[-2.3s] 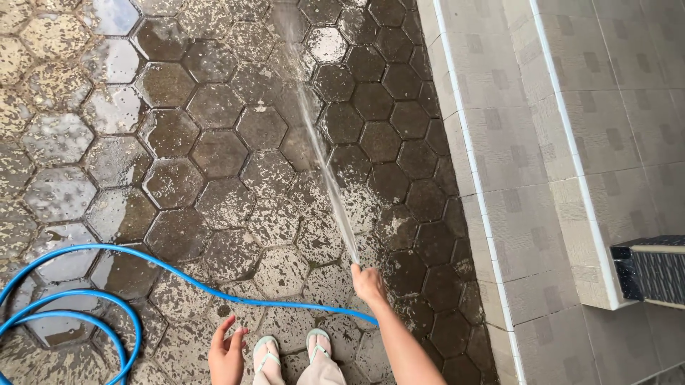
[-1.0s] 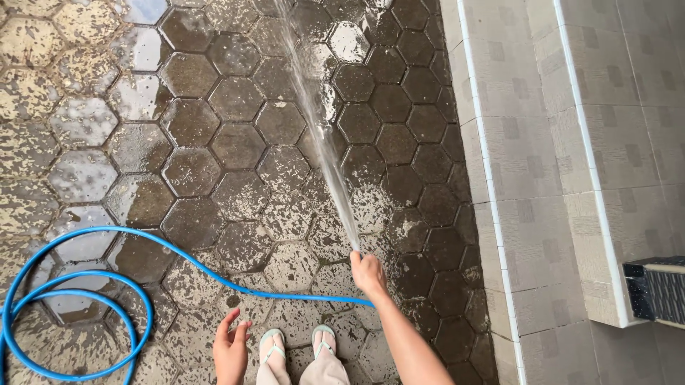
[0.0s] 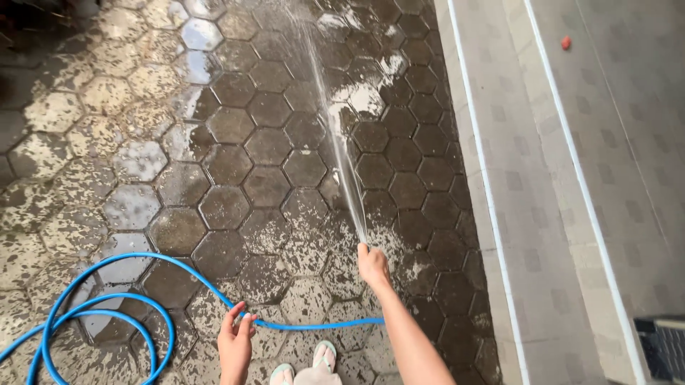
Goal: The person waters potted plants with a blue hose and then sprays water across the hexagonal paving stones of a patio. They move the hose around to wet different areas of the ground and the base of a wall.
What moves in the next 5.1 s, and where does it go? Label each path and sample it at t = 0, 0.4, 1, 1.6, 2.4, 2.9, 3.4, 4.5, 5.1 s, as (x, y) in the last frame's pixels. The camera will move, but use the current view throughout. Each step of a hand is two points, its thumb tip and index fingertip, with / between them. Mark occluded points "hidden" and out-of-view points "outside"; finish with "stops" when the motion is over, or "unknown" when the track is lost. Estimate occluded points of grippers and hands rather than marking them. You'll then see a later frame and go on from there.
blue garden hose: (193, 272) (180, 270) (128, 262) (94, 240) (127, 237) (149, 240) (165, 243) stops
left hand: (247, 315)/(243, 303) (257, 302)/(253, 288) (181, 274)/(181, 261) (142, 262)/(146, 250) (176, 271)/(177, 260) (179, 277)/(179, 267) (192, 278)/(193, 268) (190, 283)/(191, 272) (191, 285)/(193, 275)
right hand: (361, 240)/(366, 261) (345, 248)/(353, 267) (302, 211)/(313, 231) (264, 167)/(274, 193) (284, 155)/(293, 179) (315, 189)/(322, 210) (352, 189)/(354, 210) (344, 183)/(345, 202) (316, 226)/(322, 247)

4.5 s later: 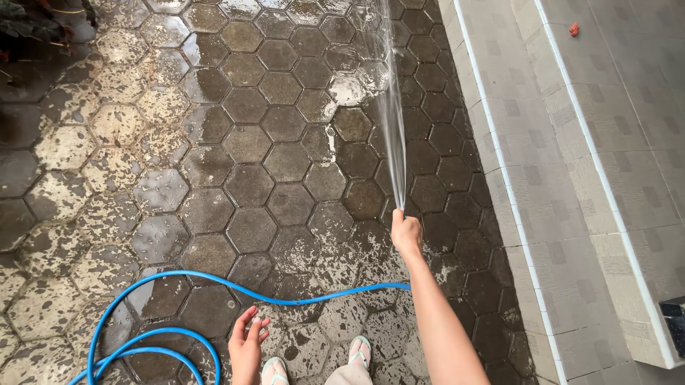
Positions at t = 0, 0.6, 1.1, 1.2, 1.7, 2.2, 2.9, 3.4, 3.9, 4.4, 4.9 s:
blue garden hose: (223, 280) (224, 280) (212, 281) (211, 281) (200, 282) (194, 281) (181, 282) (179, 283) (175, 283) (173, 282) (164, 286)
left hand: (256, 321)/(254, 308) (258, 323)/(256, 311) (250, 336)/(247, 324) (246, 339)/(243, 326) (240, 345)/(237, 333) (233, 347)/(231, 333) (229, 349)/(225, 337) (229, 349)/(227, 336) stops
right hand: (398, 207)/(397, 224) (373, 252)/(378, 271) (334, 297)/(348, 311) (341, 290)/(353, 305) (331, 334)/(347, 340) (335, 271)/(349, 283) (331, 247)/(343, 260) (328, 249)/(339, 265) (327, 257)/(338, 271) (318, 307)/(334, 313) (307, 303)/(324, 308)

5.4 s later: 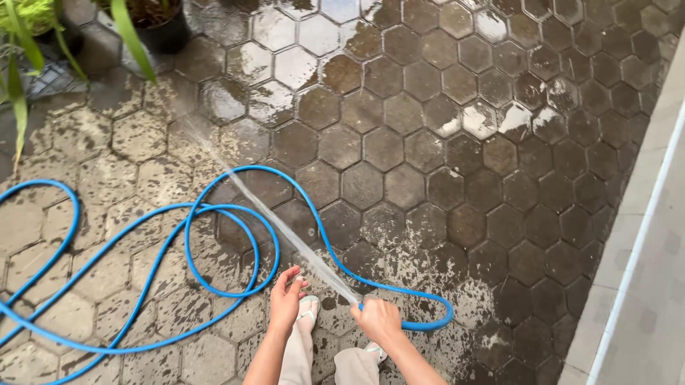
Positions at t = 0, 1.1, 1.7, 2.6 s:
blue garden hose: (287, 178) (239, 222) (245, 333) outside
left hand: (299, 279)/(298, 268) outside outside outside
right hand: (353, 306)/(369, 315) (305, 362)/(318, 371) outside outside

